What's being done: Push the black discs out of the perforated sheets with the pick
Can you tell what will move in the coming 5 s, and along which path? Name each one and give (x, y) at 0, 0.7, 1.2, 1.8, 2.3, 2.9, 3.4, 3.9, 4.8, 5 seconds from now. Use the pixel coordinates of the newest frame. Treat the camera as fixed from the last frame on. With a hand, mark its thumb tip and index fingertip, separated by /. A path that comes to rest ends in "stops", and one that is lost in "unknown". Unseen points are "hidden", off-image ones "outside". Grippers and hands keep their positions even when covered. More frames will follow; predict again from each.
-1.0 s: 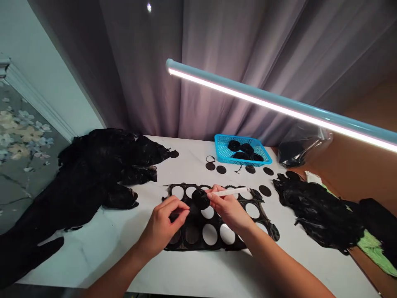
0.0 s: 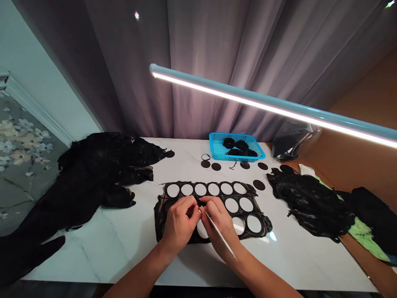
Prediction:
white pick tool: (220, 233) (221, 231) (249, 209) (351, 218) (235, 206) (233, 207) (234, 207) (252, 169) (219, 182) (200, 203)
thin black rubber rings: (200, 204) (198, 205) (191, 202) (189, 205) (206, 210) (203, 214) (202, 211) (229, 175) hidden hidden
black rubber scrap: (201, 203) (200, 205) (221, 200) hidden hidden hidden hidden hidden hidden hidden
left hand: (195, 206)/(194, 215) (194, 207)/(195, 215) (186, 201)/(185, 208) (186, 203)/(184, 211) (198, 210)/(197, 217) (191, 204)/(191, 199) (191, 205)/(192, 201) (183, 209)/(185, 201) (178, 232)/(184, 220) (184, 238)/(188, 219)
right hand: (204, 209)/(200, 212) (203, 210)/(199, 214) (227, 198)/(230, 207) (325, 202)/(332, 212) (215, 205)/(218, 215) (219, 206)/(223, 213) (219, 206)/(225, 213) (231, 169)/(236, 174) (205, 188)/(207, 190) (186, 212)/(192, 214)

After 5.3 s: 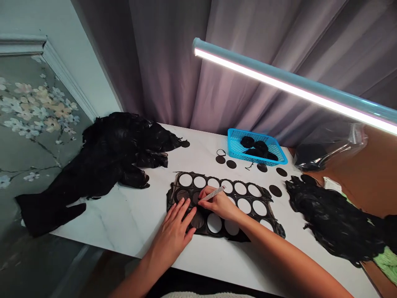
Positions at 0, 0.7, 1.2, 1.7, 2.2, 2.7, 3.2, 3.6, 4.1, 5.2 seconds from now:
white pick tool: (212, 195) (222, 170) (195, 192) (194, 194) (203, 186) (196, 216) (196, 219) (192, 249) (217, 220) (248, 200)
left hand: (191, 226)/(198, 208) (191, 226)/(198, 209) (183, 226)/(185, 211) (183, 227)/(184, 212) (182, 226)/(185, 211) (174, 245)/(181, 233) (172, 246)/(180, 235) (172, 247)/(180, 236) (181, 244)/(190, 231) (182, 243)/(194, 231)
right hand: (200, 202)/(206, 204) (216, 169)/(214, 172) (184, 201)/(188, 202) (183, 202)/(185, 204) (198, 180)/(195, 183) (182, 223)/(184, 225) (181, 227)/(188, 230) (179, 231)/(179, 236) (202, 219)/(201, 221) (227, 193)/(225, 195)

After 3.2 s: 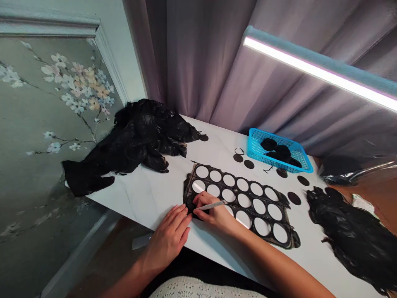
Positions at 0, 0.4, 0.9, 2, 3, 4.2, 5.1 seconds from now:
white pick tool: (211, 206) (204, 232) (231, 211) (266, 197) (315, 248) (305, 217) (284, 228)
black perforated sheet: (237, 203) (237, 203) (237, 203) (236, 200) (231, 193) stops
left hand: (186, 226)/(194, 217) (186, 227)/(194, 218) (194, 225)/(204, 216) (194, 225)/(207, 217) (258, 239)/(277, 231) (261, 233)/(275, 219) (263, 235)/(278, 220)
right hand: (196, 211)/(202, 215) (193, 214)/(192, 219) (216, 208)/(215, 209) (244, 188)/(241, 190) (292, 232)/(292, 238) (285, 209)/(283, 212) (276, 213)/(269, 210)

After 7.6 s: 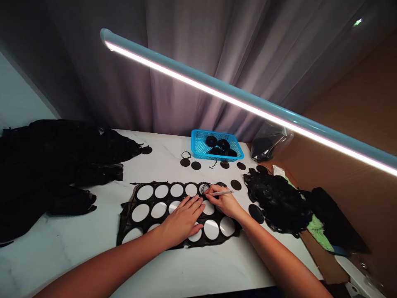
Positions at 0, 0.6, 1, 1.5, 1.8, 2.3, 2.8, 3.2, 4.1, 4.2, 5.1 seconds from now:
white pick tool: (220, 193) (221, 197) (212, 213) (248, 172) (234, 196) (225, 213) (219, 234) (244, 199) (235, 216) (235, 216) (237, 223)
thin black rubber rings: hidden hidden hidden hidden hidden hidden hidden (219, 198) (204, 223) (204, 224) (204, 236)
left hand: (203, 225)/(207, 207) (202, 225)/(206, 208) (203, 225)/(208, 206) (200, 224)/(208, 206) (199, 233)/(206, 217) (197, 236)/(206, 218) (195, 235)/(205, 218) (197, 227)/(205, 204) (204, 213)/(204, 201) (203, 210)/(205, 204) (211, 219)/(203, 225)
right hand: (207, 195)/(208, 198) (208, 196)/(210, 201) (205, 201)/(201, 201) (236, 166)/(238, 172) (216, 197)/(220, 200) (210, 213)/(215, 218) (211, 215)/(210, 219) (224, 194)/(231, 202) (222, 218)/(227, 221) (222, 220)/(228, 222) (223, 231)/(227, 233)

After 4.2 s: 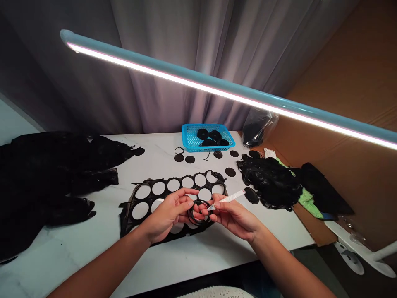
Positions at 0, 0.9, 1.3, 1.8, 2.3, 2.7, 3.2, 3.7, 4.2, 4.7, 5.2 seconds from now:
white pick tool: (226, 200) (227, 206) (231, 205) (231, 207) (260, 245) (254, 237) (252, 237) (253, 239) (245, 256) (254, 243) (252, 248)
thin black rubber rings: (199, 212) (199, 223) (200, 224) (199, 224) (195, 229) (195, 231) (195, 230) stops
left hand: (196, 199)/(199, 194) (204, 206)/(198, 213) (200, 209)/(193, 217) (205, 214)/(200, 219) (200, 209)/(198, 218) (201, 212)/(196, 222) stops
right hand: (214, 205)/(221, 207) (215, 214)/(220, 217) (216, 214)/(222, 215) (215, 216)/(220, 218) (218, 230)/(220, 231) (215, 225)/(218, 229) (213, 226)/(215, 228) (213, 226)/(214, 229) (214, 226)/(205, 221) (215, 224)/(219, 231) (213, 228)/(211, 230)

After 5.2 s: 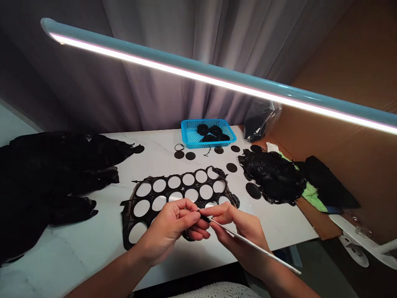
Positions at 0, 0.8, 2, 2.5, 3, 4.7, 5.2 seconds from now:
white pick tool: (254, 246) (255, 244) (242, 253) (233, 204) (227, 206) hidden hidden
thin black rubber rings: (196, 225) (196, 224) (195, 221) (195, 222) (194, 221) (217, 210) (212, 209)
left hand: (204, 211)/(197, 217) (203, 210)/(197, 217) (201, 207)/(196, 214) (199, 203)/(196, 213) (198, 201)/(196, 212) (219, 194)/(213, 203) (214, 192)/(210, 200)
right hand: (214, 225)/(211, 227) (213, 222)/(216, 228) (215, 212)/(210, 216) (219, 203)/(220, 212) (217, 206)/(219, 214) (283, 152)/(286, 153) unknown

